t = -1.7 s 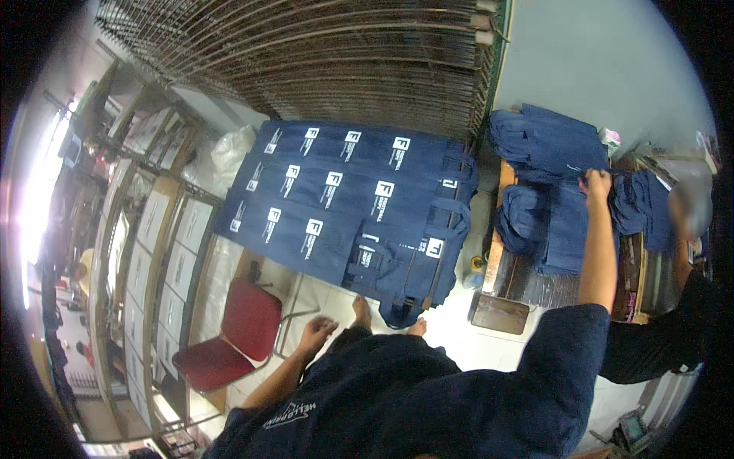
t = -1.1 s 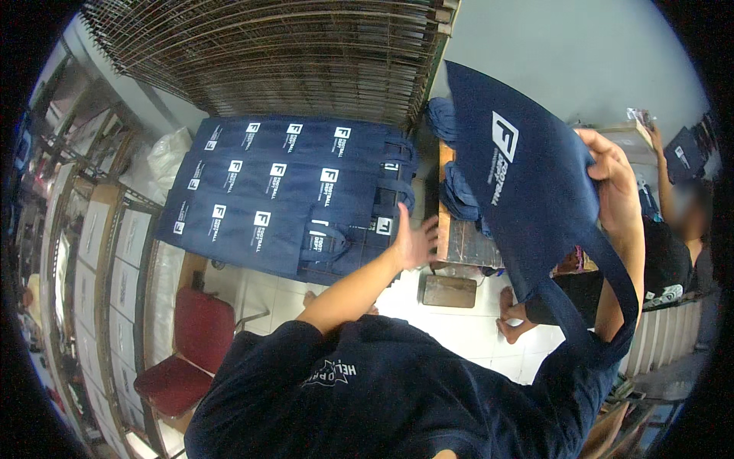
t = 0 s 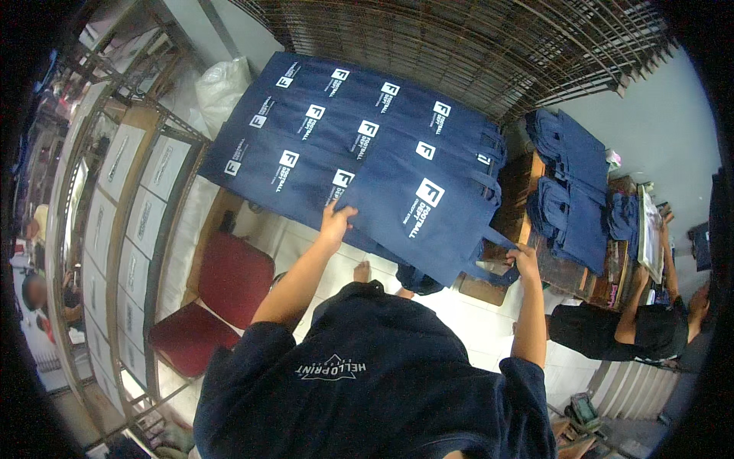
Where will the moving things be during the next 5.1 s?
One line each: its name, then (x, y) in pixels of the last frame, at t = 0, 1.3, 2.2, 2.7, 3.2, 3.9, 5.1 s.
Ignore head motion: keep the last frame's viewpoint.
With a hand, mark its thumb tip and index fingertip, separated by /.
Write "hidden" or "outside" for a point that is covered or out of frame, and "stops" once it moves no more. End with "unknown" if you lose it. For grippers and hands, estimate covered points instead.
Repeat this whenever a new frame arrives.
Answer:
navy tote bag with white logo: (419, 212) (396, 221) stops
navy tote bag with white logo: hidden hidden hidden (599, 212) (578, 224) (572, 266) (472, 155)
left hand: (356, 210)/(351, 201) (343, 237)/(335, 228) (326, 251)/(314, 241) (305, 259)/(300, 256) (349, 298)/(339, 291) (519, 249)/(521, 252) (331, 289)/(325, 271)
right hand: (512, 253)/(510, 244) (485, 238)/(490, 235) (488, 247)/(498, 245) (562, 247)/(558, 250) (553, 250)/(554, 255) (585, 301)/(594, 283) (488, 199)/(494, 187)

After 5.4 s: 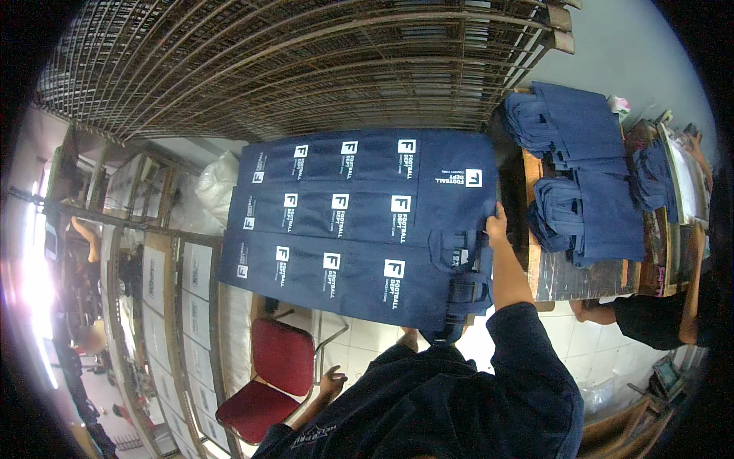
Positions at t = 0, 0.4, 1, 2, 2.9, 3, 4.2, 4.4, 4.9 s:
navy tote bag with white logo: hidden hidden hidden (685, 199) (582, 260) (574, 268) (451, 254) stops
left hand: (346, 377)/(339, 366) (352, 374)/(346, 361) (354, 373)/(348, 362) (374, 339)/(369, 327) (458, 301)/(488, 311) (463, 299)/(499, 313) (414, 297)/(408, 279) stops
right hand: (490, 218)/(495, 201) (490, 216)/(493, 198) (493, 210)/(504, 202) (598, 260)/(597, 258) (614, 268)/(632, 247) (608, 279)/(626, 252) (487, 291)/(494, 278) (490, 292)/(499, 280) (491, 294)/(498, 282)

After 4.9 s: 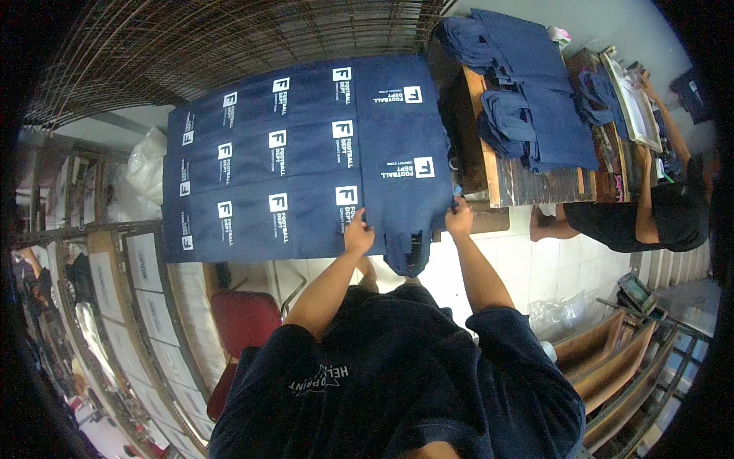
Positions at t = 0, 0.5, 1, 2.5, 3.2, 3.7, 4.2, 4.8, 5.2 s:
metal wire drying shelf: hidden hidden hidden (307, 152) (293, 156) stops
navy tote bag with white logo: hidden hidden hidden (585, 97) (580, 99) (571, 98) (583, 125) (376, 204) (253, 213)
left hand: (371, 229)/(361, 208) (369, 228)/(359, 208) (366, 188)/(349, 167) (325, 231)/(330, 236) (358, 280)/(343, 275) (322, 344)/(310, 343) (528, 218)/(510, 184) (362, 220)/(345, 189) (234, 219)/(230, 204)
right hand: (451, 210)/(455, 198) (448, 211)/(453, 200) (460, 214)/(467, 204) (585, 152)/(562, 153) (562, 125)/(557, 133) (563, 113)/(554, 116) (576, 124)/(566, 120) (474, 218)/(449, 215) (371, 207)/(361, 174)

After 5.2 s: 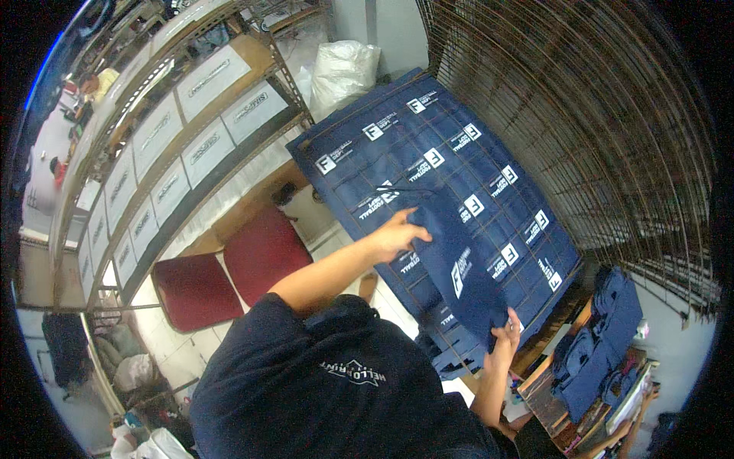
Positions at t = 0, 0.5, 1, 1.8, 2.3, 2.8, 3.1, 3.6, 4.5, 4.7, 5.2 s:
navy tote bag with white logo: (461, 264) (404, 85) (420, 100) stops
navy tote bag with white logo: hidden hidden hidden hidden (617, 368) (617, 368) (617, 368) (616, 372) (537, 414) (539, 360) (482, 186)
left hand: (428, 237)/(422, 212) (326, 87)/(314, 76) (275, 344)/(276, 345) (269, 320)/(275, 315) (271, 314)/(275, 309) (289, 294)/(294, 291) (295, 302)/(297, 298) (342, 297)/(345, 283) (531, 341)/(530, 342) (525, 283)/(528, 284) (426, 155)/(426, 148)
right hand: (495, 331)/(509, 306) (436, 149)/(458, 129) (438, 133)/(454, 128) unknown

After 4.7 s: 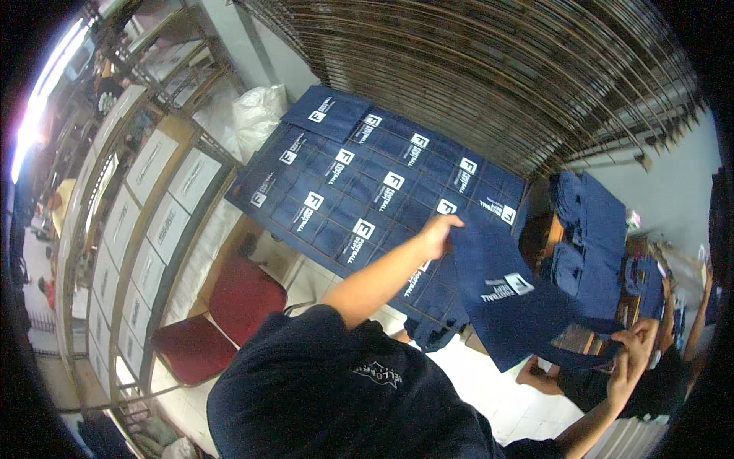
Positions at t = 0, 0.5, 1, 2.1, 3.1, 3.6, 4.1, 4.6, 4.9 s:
navy tote bag with white logo: (505, 289) (388, 160) (368, 132) (369, 132) (367, 124) stops
navy tote bag with white logo: hidden hidden hidden hidden (652, 284) (652, 284) (621, 290) (624, 299) (589, 336)
left hand: (460, 225)/(466, 225) (333, 156)/(333, 151) (324, 143)/(320, 142) (322, 143)/(317, 141) (287, 211)/(287, 198) (317, 304)/(316, 302) (312, 312)/(311, 311) (414, 294)/(408, 287) (483, 257)/(499, 285)
right hand: (622, 348)/(615, 344) (495, 183)/(492, 177) (442, 144)/(441, 141) (434, 158)/(445, 154) (553, 302)/(554, 306) (603, 317)/(590, 312) (589, 280)/(581, 283) (599, 302)/(602, 294) (576, 381)/(585, 352)

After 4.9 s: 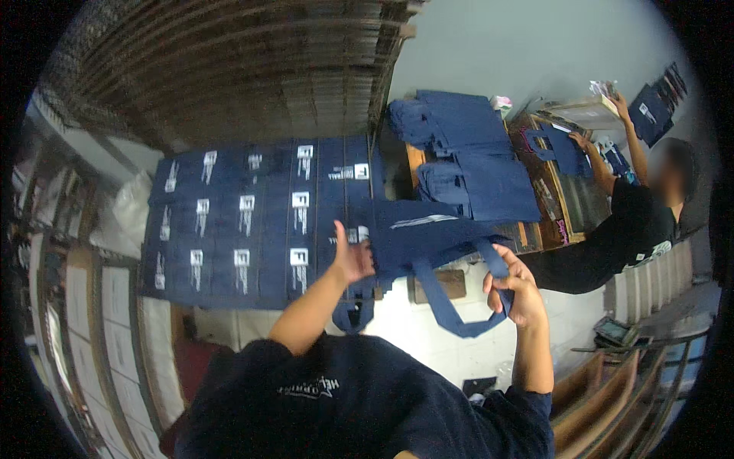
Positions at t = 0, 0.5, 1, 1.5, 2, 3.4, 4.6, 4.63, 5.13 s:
navy tote bag with white logo: (430, 232) (305, 256) (228, 207) (237, 164) (241, 163) (252, 164) stops
navy tote bag with white logo: hidden hidden hidden hidden hidden (539, 134) (430, 214) (429, 213) (393, 201)
left hand: (337, 222)/(377, 237) (277, 238)/(284, 231) (220, 225)/(221, 222) (229, 195)/(225, 195) (230, 195)/(220, 192) (240, 269)/(227, 259) (342, 251)/(376, 273) (346, 247)/(394, 274) (299, 160)/(333, 157)
right hand: (499, 283)/(492, 248) (458, 278)/(452, 253) (370, 168)/(361, 166) (328, 138)/(324, 133) (330, 141)/(327, 136) (422, 257)/(431, 250) (495, 202)/(482, 159) (497, 210)/(477, 161) (512, 247)/(508, 220)

